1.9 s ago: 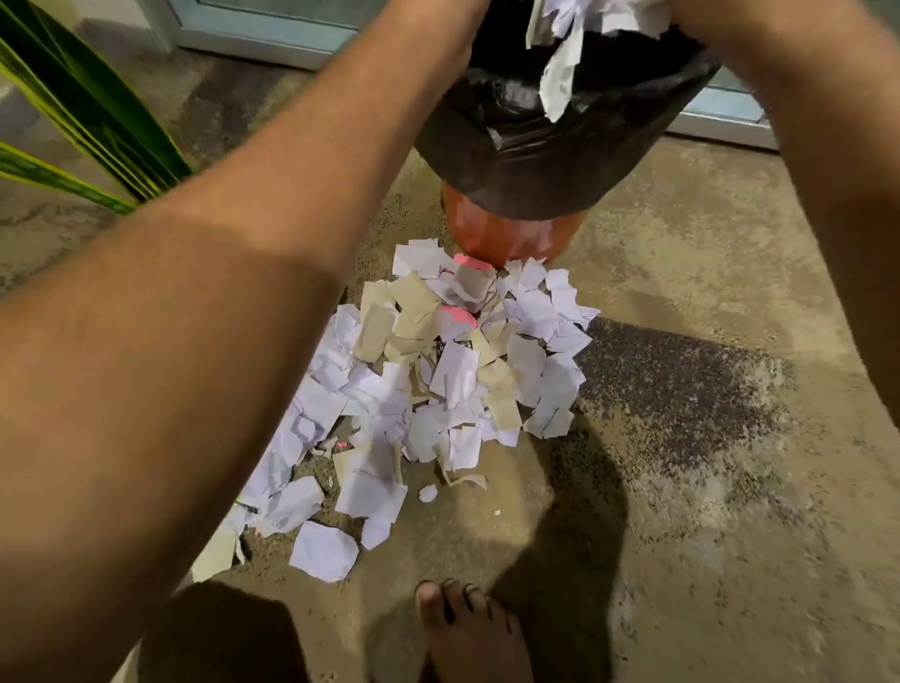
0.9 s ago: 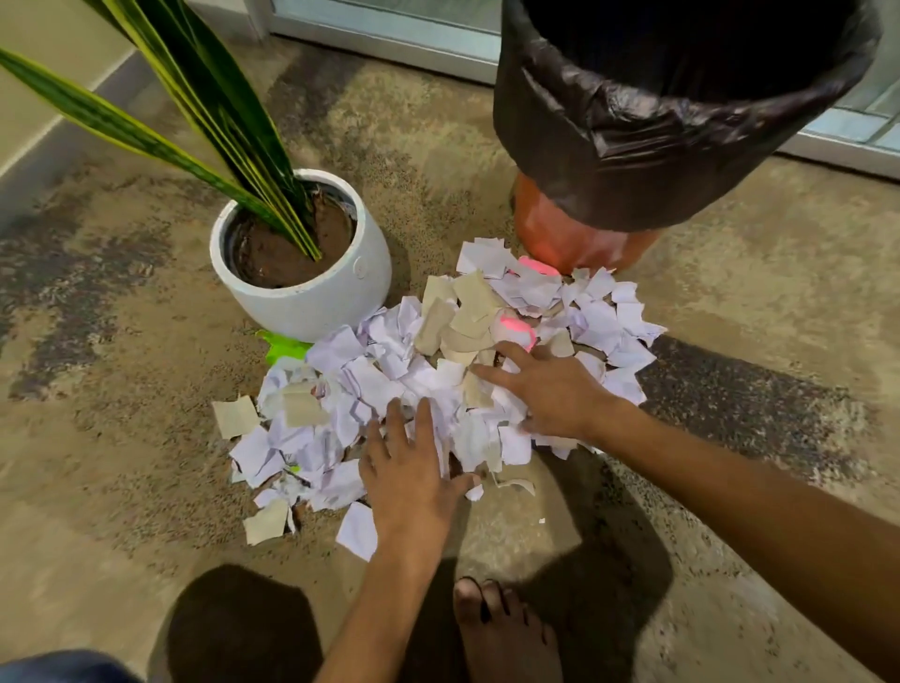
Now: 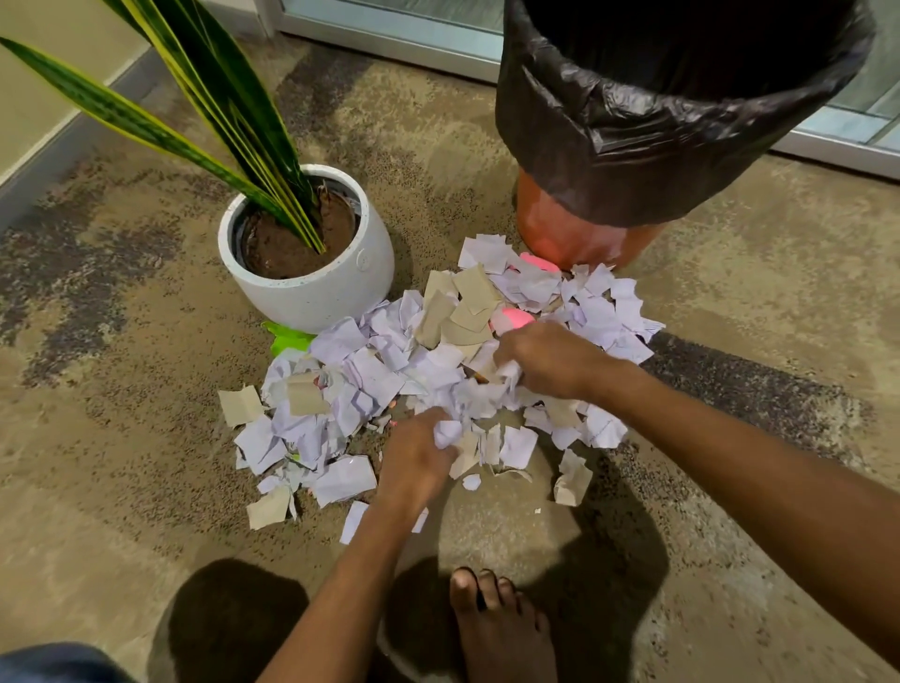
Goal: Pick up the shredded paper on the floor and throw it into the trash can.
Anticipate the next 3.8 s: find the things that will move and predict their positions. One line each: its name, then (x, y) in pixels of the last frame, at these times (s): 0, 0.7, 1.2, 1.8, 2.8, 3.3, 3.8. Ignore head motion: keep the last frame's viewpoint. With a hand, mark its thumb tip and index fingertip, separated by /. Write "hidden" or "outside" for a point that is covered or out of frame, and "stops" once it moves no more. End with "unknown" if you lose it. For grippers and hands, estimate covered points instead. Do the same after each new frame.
handful of beige paper scraps: (458, 310) (458, 310) (458, 310) (451, 305) (503, 142) (640, 64) hidden
handful of mixed paper scraps: (537, 299) (537, 299) (537, 299) (537, 299) (537, 299) (537, 299) (520, 334)

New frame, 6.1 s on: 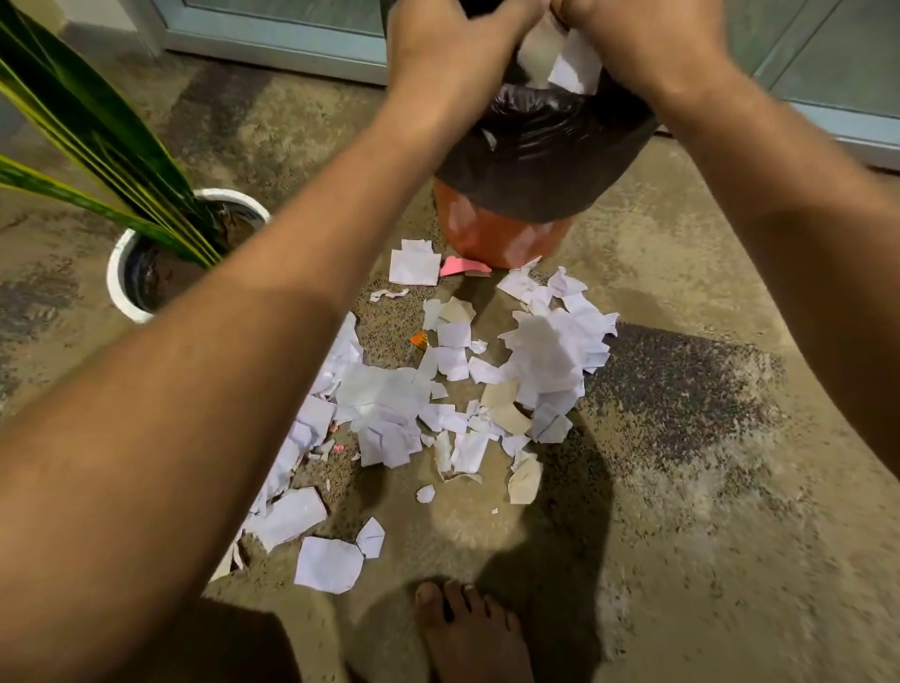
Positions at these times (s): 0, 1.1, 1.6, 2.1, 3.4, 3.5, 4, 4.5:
handful of white paper pieces: (382, 401) (380, 388) (380, 385) (387, 404) (341, 263) hidden hidden hidden

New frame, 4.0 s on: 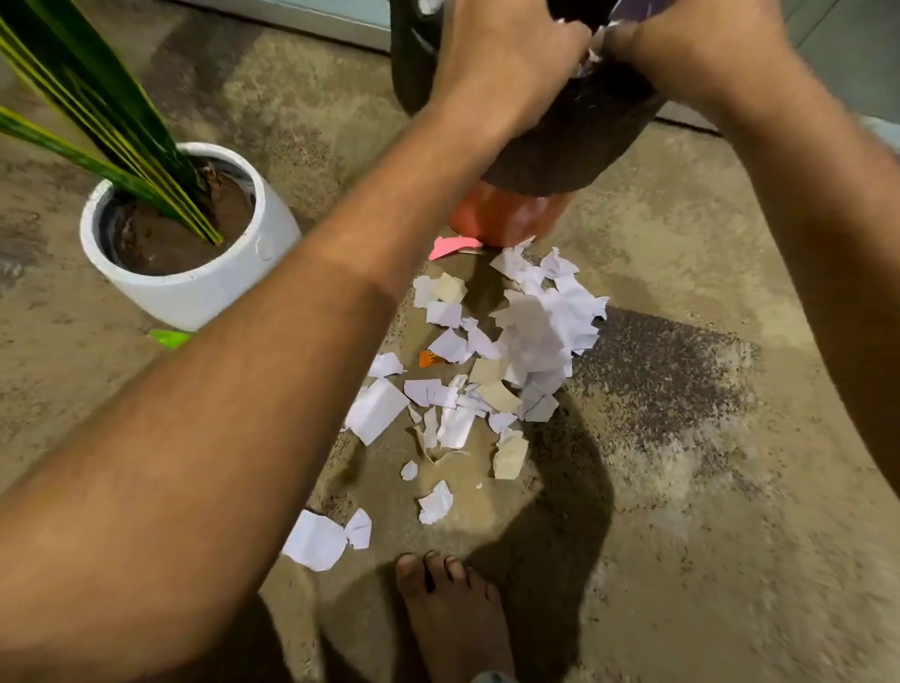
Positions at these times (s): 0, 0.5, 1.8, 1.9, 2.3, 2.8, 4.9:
handful of crumpled white paper scraps: (541, 335) hidden (527, 298) (546, 201) (561, 24) hidden hidden

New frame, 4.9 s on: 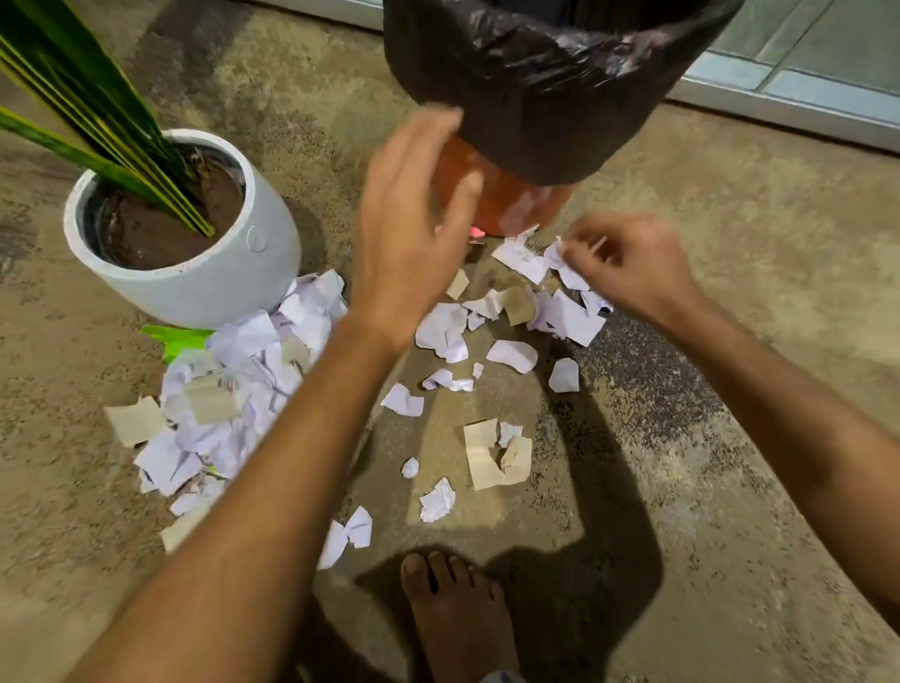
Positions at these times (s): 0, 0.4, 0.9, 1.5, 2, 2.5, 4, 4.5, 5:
handful of small white paper scraps: (464, 331) (464, 331) (408, 386) (496, 178) outside hidden hidden hidden hidden
handful of beige and white paper pieces: (496, 455) (496, 455) (496, 455) (496, 455) (496, 455) (496, 455) (402, 264) hidden hidden
left hand: (483, 178)/(461, 131) (478, 493)/(390, 410) (437, 437)/(390, 363) (398, 264)/(408, 256) outside (421, 374)/(381, 330) (351, 309)/(354, 299) unknown
right hand: (480, 476)/(497, 439) (510, 374)/(517, 284) (436, 404)/(410, 364) (452, 354)/(448, 331) (410, 576)/(411, 542) (443, 547)/(445, 497) (419, 223)/(414, 219) unknown

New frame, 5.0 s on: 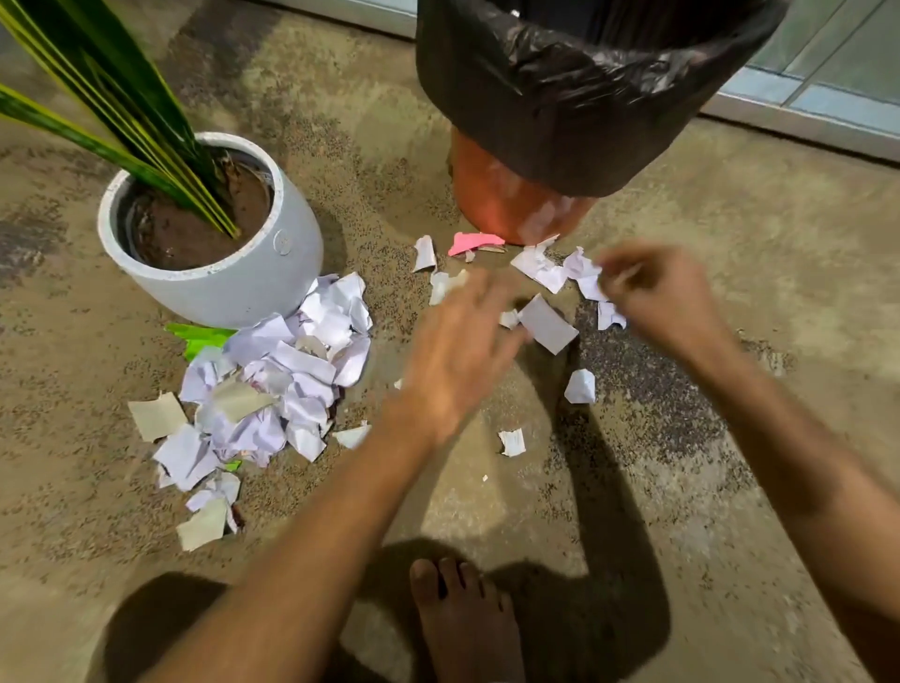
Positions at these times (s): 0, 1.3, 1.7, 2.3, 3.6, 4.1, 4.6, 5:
few white paper scraps: (547, 324) (509, 339) (551, 219) (594, 33) hidden hidden hidden hidden
small white paper scrap: (512, 442) (413, 377) (480, 98) hidden hidden hidden hidden hidden
handful of pink and white paper scraps: (523, 262) (523, 262) (523, 262) (523, 262) (502, 283) (601, 21) (560, 16) hidden
left hand: (535, 314)/(535, 269) (402, 373)/(422, 365) (459, 99)/(467, 98) (463, 66)/(406, 32) (498, 288)/(497, 277) (577, 66)/(565, 66) (434, 113)/(463, 22) (433, 331)/(427, 296)
right hand: (472, 525)/(477, 502) (517, 333)/(498, 316) (534, 254)/(522, 246) (447, 553)/(459, 548) (501, 301)/(503, 285) (576, 68)/(588, 31) outside (489, 250)/(476, 232)

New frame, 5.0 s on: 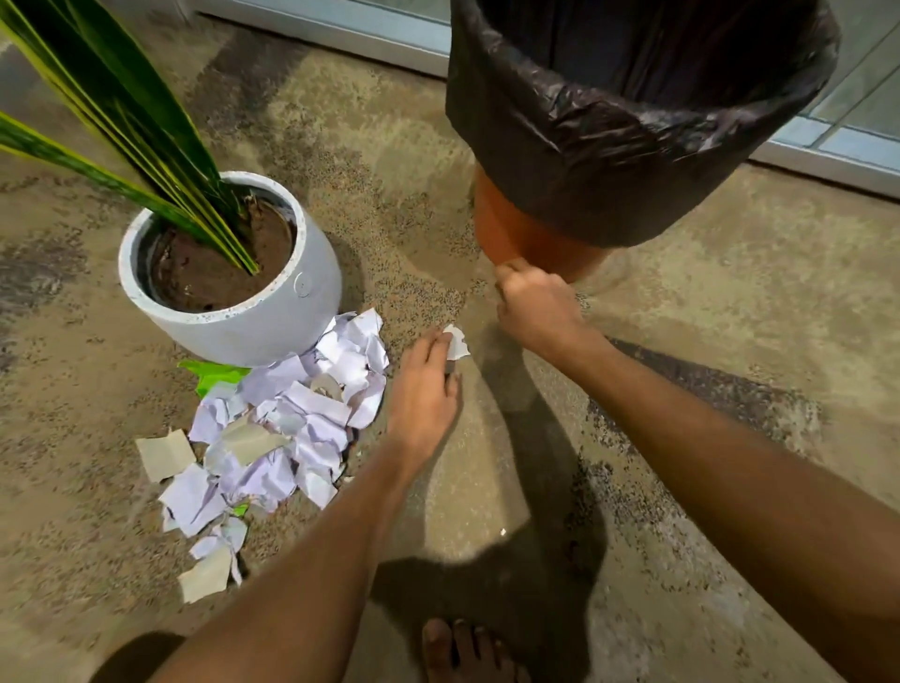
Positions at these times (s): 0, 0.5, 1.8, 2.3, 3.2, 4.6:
large bunch of white paper scraps: (274, 423) (274, 423) (274, 423) (283, 421) (309, 410) (590, 72)
left hand: (451, 372)/(445, 335) (441, 352)/(452, 342) (271, 426)/(174, 409) (275, 427)/(188, 362) (291, 419)/(296, 406) (574, 80)/outside
right hand: (511, 292)/(498, 273) (519, 287)/(540, 311) outside (338, 405)/(344, 308) (339, 409)/(347, 395) outside

